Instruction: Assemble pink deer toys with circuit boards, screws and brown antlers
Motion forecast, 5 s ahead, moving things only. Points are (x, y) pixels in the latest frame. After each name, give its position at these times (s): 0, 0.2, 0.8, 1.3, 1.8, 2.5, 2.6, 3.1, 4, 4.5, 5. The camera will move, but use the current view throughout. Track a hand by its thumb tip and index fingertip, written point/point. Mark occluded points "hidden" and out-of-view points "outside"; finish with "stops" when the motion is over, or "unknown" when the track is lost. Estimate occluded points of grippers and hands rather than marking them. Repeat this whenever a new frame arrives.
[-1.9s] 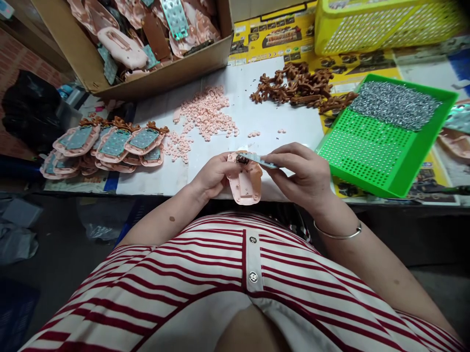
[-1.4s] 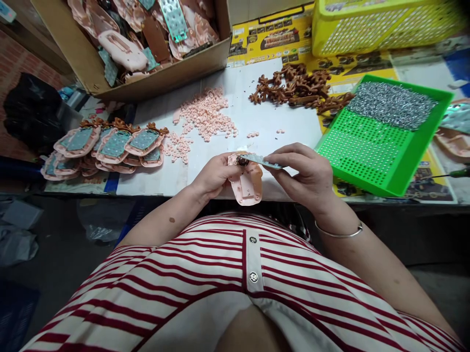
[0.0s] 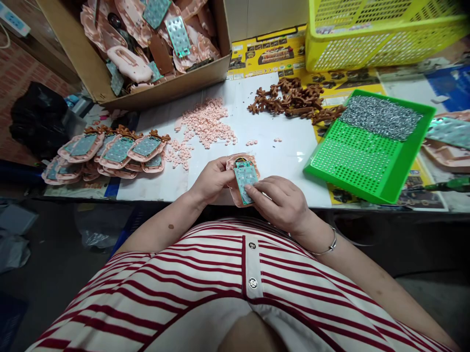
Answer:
pink toy shell: (242, 183) (242, 184) (242, 186) (249, 180) (258, 178) (257, 185) (257, 185) (253, 181) (252, 178) (292, 188) (304, 187)
circuit board with gray keypad: (247, 181) (247, 182) (244, 187) (250, 181) (258, 179) (257, 185) (257, 185) (253, 182) (252, 178) (292, 188) (304, 187)
electric screwdriver: (455, 185) (455, 185) (455, 185) (455, 185) (455, 185) (455, 185) (455, 185) (455, 185) (455, 185) (455, 185) outside
left hand: (247, 174)/(251, 163) (242, 181)/(250, 164) (250, 179)/(253, 170) (258, 179)/(261, 161) (273, 181)/(266, 164) (275, 193)/(272, 177) (275, 193)/(272, 178) (268, 182)/(267, 170) (265, 181)/(264, 169) (312, 194)/(312, 184) (327, 193)/(320, 185)
right hand: (252, 195)/(240, 191) (253, 196)/(241, 191) (236, 206)/(242, 173) (240, 196)/(254, 162) (264, 183)/(268, 160) (267, 182)/(268, 175) (267, 182)/(268, 174) (258, 192)/(258, 164) (250, 188)/(252, 161) unknown

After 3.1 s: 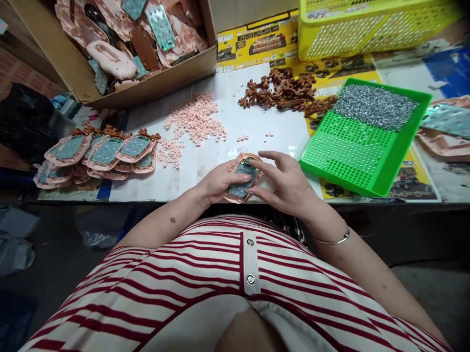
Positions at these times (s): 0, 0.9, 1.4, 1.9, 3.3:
pink toy shell: (242, 178) (242, 175) (282, 184) (293, 183) (291, 184)
circuit board with gray keypad: (242, 179) (242, 175) (282, 184) (293, 183) (291, 184)
electric screwdriver: (451, 179) (451, 179) (451, 179) outside (460, 124)
left hand: (257, 179)/(257, 166) (254, 178)/(254, 166) (300, 190)/(302, 179) (315, 188)/(311, 179) (312, 188)/(308, 179)

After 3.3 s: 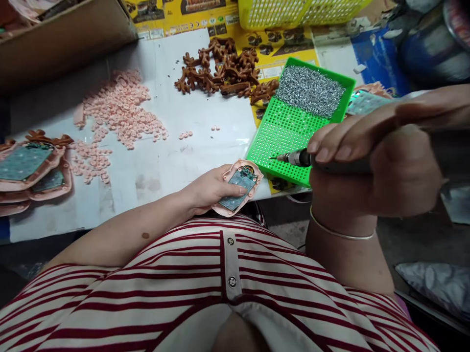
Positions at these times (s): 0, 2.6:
electric screwdriver: (367, 152) (393, 126)
right hand: (387, 140)/(360, 113) (327, 126)/(347, 104)

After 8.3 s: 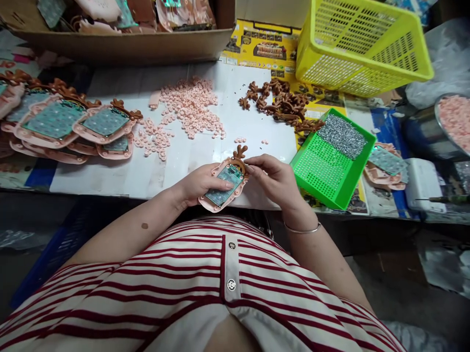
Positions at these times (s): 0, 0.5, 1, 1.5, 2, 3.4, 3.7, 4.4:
pink toy shell: (224, 186) (227, 191) (228, 191) (162, 145) (59, 117) outside stops
circuit board with gray keypad: (224, 186) (227, 191) (228, 191) (161, 144) (62, 114) outside stops
brown antler piece: (239, 155) (247, 168) (243, 168) (176, 107) (66, 90) (2, 77) stops
circuit board with gray keypad: outside outside outside outside outside hidden hidden (249, 154)
left hand: (239, 191)/(241, 181) (239, 198)/(242, 190) (239, 197)/(239, 186) (177, 142)/(169, 124) (76, 108)/(52, 95) unknown
right hand: (247, 167)/(242, 164) (245, 169)/(243, 161) (236, 166)/(240, 166) (254, 159)/(249, 159) (239, 164)/(240, 168) (235, 163)/(230, 170) (237, 157)/(232, 165) (232, 188)/(232, 170)

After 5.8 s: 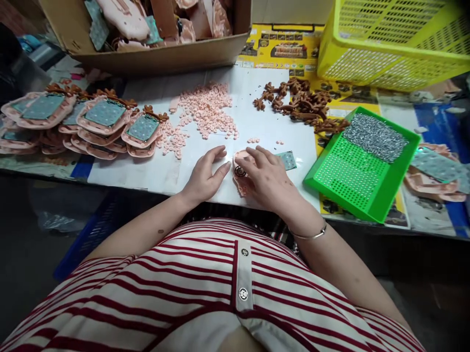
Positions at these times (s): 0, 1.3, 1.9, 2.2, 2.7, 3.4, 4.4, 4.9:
pink toy shell: (245, 174) (242, 188) (251, 186) (255, 184) (271, 178) (286, 181) (266, 188) (261, 193)
circuit board with gray keypad: (285, 161) (285, 161) (249, 159) (250, 160) (220, 190) (280, 224) (275, 214) (272, 220)
left hand: (229, 165)/(225, 148) (241, 180)/(233, 182) (257, 183)/(250, 177) (257, 194)/(261, 170) (262, 203)/(271, 165) (262, 225)/(283, 165) (267, 211)/(277, 162) (279, 183)/(273, 169)
right hand: (241, 176)/(236, 162) (258, 190)/(256, 188) (274, 185)/(269, 179) (277, 184)/(274, 177) (290, 181)/(293, 171) (318, 178)/(312, 160) (285, 173)/(273, 163) (273, 175)/(260, 165)

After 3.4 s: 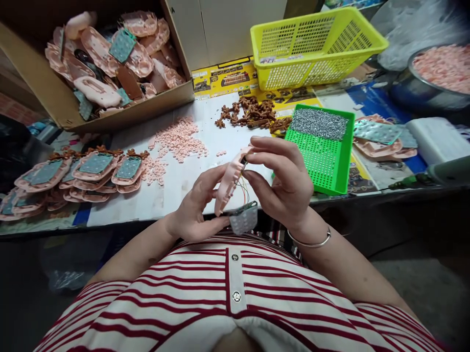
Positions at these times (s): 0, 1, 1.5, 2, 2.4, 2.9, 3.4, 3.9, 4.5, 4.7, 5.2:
pink toy shell: (231, 181) (228, 191) (228, 197) (213, 187) (219, 209) stops
circuit board with gray keypad: (244, 218) (246, 212) (247, 218) (237, 208) (253, 188) (243, 169) (254, 168) (254, 174) (250, 172) (255, 171) (251, 173)
left hand: (230, 223)/(227, 170) (229, 209)/(235, 167) (235, 184)/(234, 174) (217, 167)/(216, 166) (229, 183)/(235, 190) (242, 204)/(235, 192) (235, 195)/(234, 189) (235, 197)/(232, 190) (238, 198)/(239, 200) (236, 198)/(237, 194) (234, 198)/(235, 192)
right hand: (246, 172)/(238, 161) (238, 175)/(227, 170) (234, 179)/(222, 173) (240, 216)/(233, 184) (245, 198)/(243, 187) (235, 166)/(242, 178) (249, 170)/(255, 166) (257, 185)/(258, 170) (247, 175)/(246, 164) (249, 173)/(252, 149) (246, 170)/(242, 162)

